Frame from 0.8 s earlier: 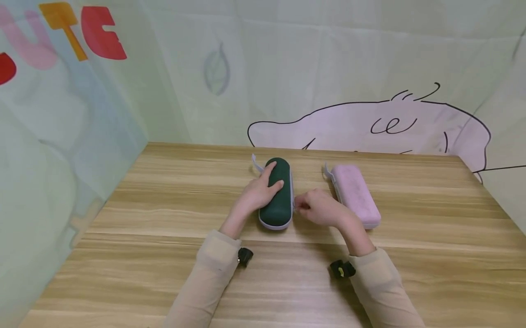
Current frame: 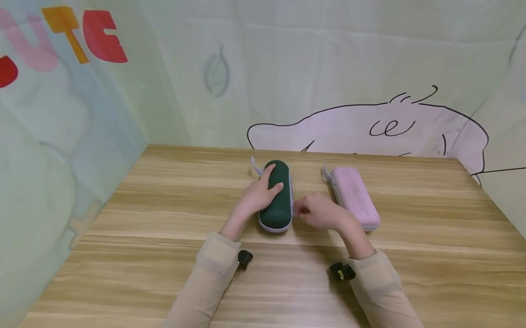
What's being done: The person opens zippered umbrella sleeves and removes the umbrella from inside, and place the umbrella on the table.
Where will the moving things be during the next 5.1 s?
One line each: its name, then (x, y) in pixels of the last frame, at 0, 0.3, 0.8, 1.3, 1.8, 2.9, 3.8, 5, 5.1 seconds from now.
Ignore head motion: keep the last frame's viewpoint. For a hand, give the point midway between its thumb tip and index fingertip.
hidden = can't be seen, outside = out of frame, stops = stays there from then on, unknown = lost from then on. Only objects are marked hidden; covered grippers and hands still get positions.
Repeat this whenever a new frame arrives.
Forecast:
left hand: (268, 173) (267, 173) (266, 173) (266, 172) (266, 172) (267, 176) (278, 192) stops
right hand: (291, 216) (292, 217) (292, 220) (291, 222) (292, 223) (294, 224) (297, 227) (302, 223) (303, 222)

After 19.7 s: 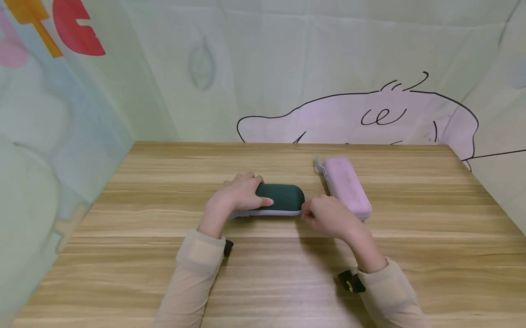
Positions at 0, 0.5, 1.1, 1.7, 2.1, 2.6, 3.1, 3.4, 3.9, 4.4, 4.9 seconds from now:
right hand: (300, 218) (290, 222) (289, 222) (286, 222) (284, 223) (278, 222) (274, 224) (272, 224) (269, 224) (264, 223) (261, 223)

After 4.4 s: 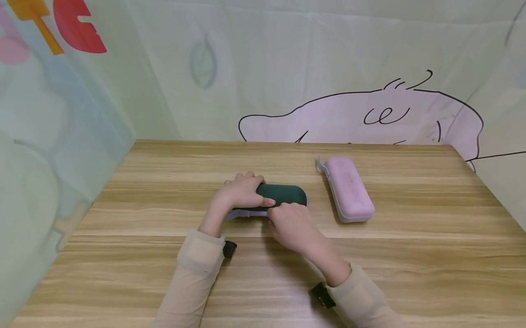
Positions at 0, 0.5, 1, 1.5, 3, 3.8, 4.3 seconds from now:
right hand: (265, 223) (262, 223) (259, 222) (253, 223) (266, 221) (285, 190) (287, 186)

